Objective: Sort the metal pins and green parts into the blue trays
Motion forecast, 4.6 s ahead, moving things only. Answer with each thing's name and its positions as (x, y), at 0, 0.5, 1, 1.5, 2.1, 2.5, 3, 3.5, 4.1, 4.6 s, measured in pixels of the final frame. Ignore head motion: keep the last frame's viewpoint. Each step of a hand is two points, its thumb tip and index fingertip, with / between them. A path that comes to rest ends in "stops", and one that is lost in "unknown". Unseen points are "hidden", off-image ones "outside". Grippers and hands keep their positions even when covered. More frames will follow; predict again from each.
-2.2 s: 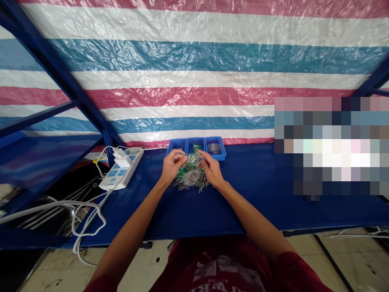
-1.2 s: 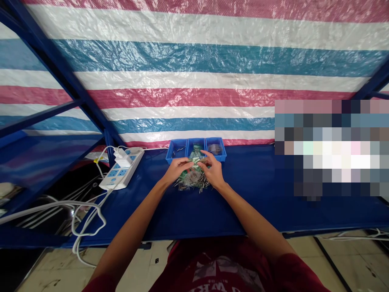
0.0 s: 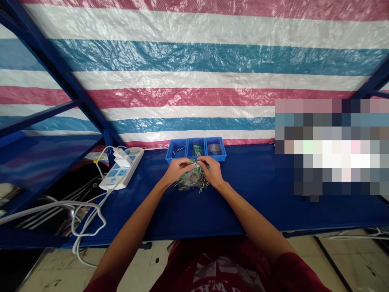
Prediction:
left hand: (195, 166)/(192, 168) (189, 159)/(191, 157) (192, 161)/(189, 153) (192, 162)/(191, 159) (193, 163)/(190, 164) (182, 153)/(183, 161) (180, 153)/(183, 160) (192, 167)/(192, 165) stops
right hand: (199, 161)/(196, 160) (201, 163)/(194, 159) (202, 161)/(195, 155) (201, 160)/(196, 158) (199, 160)/(201, 167) (194, 167)/(198, 172) (196, 159)/(196, 162) (207, 164)/(207, 165) (200, 181)/(199, 178) (202, 179)/(199, 181)

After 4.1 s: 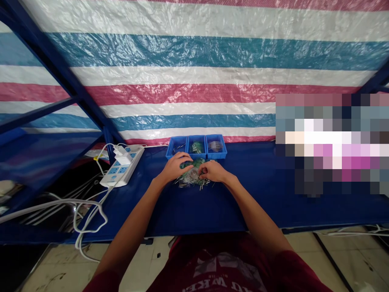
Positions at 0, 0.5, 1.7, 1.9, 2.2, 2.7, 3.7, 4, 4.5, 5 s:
thin metal pin: hidden (198, 173) (198, 158) (196, 158) (197, 158) (195, 159) hidden hidden hidden hidden
left hand: (193, 166)/(193, 163) (193, 166)/(193, 164) (192, 158)/(191, 157) stops
right hand: (200, 179)/(199, 176) (202, 176)/(200, 178) (200, 157)/(201, 158) (199, 159)/(198, 160) (200, 157)/(200, 163) (198, 159)/(198, 163) (198, 159)/(198, 164) (199, 159)/(198, 166) (201, 156)/(199, 163) (203, 155)/(200, 162)

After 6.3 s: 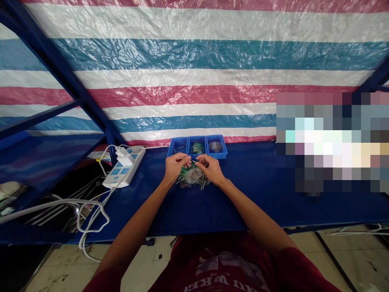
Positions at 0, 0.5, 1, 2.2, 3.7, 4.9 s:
left hand: (191, 157)/(189, 160) (195, 159)/(194, 160) (195, 161)/(197, 160) (192, 157)/(191, 162) (194, 161)/(195, 154) (185, 167)/(186, 162)
right hand: (196, 163)/(196, 161) (198, 160)/(196, 163) (204, 155)/(201, 159) (197, 161)/(197, 162) (195, 163)/(194, 164) (202, 158)/(199, 162)

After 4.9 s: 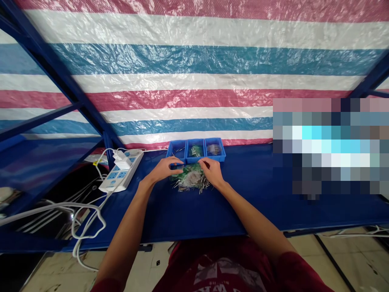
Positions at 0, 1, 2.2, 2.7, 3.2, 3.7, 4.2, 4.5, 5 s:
small clear plastic bag: (198, 165) (193, 164) (194, 161) (196, 165) (194, 163) (194, 166) (214, 150) stops
left hand: (184, 171)/(184, 165) (190, 162)/(191, 162) (192, 163)/(191, 159) (196, 167)/(195, 168) (191, 162)/(192, 162) (191, 163)/(190, 162) (192, 168)/(191, 165) (196, 186)/(198, 177) (195, 172)/(194, 174)
right hand: (200, 161)/(198, 165) (195, 164)/(194, 166) (200, 162)/(194, 158) (198, 163)/(195, 164) (198, 163)/(195, 165) (194, 167)/(194, 167) (212, 155)/(211, 155) (206, 160)/(205, 163) (202, 158)/(202, 163)

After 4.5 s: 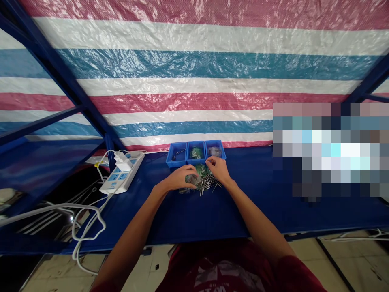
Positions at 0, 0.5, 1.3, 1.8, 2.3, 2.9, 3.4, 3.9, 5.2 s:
small clear plastic bag: (191, 178) (194, 177) (193, 164) (196, 166) (196, 164) (197, 166) (196, 164) (197, 164) (187, 159)
left hand: (197, 188)/(199, 179) (196, 174)/(194, 176) (193, 165)/(191, 158) (194, 167)/(194, 168) (193, 165)/(193, 166) (196, 169)/(195, 168) (195, 168)/(196, 162) (194, 167)/(195, 160) (184, 159)/(185, 158)
right hand: (206, 162)/(206, 165) (203, 160)/(202, 165) (199, 166)/(193, 161) (198, 165)/(196, 163) (200, 165)/(195, 163) (199, 165)/(197, 168) (199, 164)/(199, 167) (199, 163)/(200, 168) (200, 178)/(202, 177)

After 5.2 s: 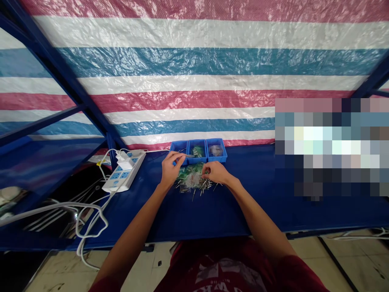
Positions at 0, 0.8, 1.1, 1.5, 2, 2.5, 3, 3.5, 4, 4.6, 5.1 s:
small clear plastic bag: (188, 157) (190, 159) (195, 160) (199, 164) (200, 165) (195, 163) (193, 165) (196, 169) stops
thin metal pin: (202, 176) (198, 172) (201, 160) (204, 157) (203, 159) hidden hidden hidden hidden hidden hidden
left hand: (185, 157)/(186, 156) (189, 159)/(186, 159) (193, 163)/(191, 160) (196, 166)/(196, 164) (196, 166)/(197, 165) (188, 162)/(192, 161) (189, 162)/(190, 164) (193, 165)/(195, 169) stops
right hand: (201, 176)/(203, 175) (199, 173)/(198, 173) (202, 162)/(202, 162) (206, 157)/(204, 157) (205, 157)/(205, 159) (200, 161)/(201, 161) (199, 163)/(200, 164) (198, 164)/(197, 166) (197, 164)/(198, 165) (197, 165)/(194, 167) (197, 163)/(194, 165)

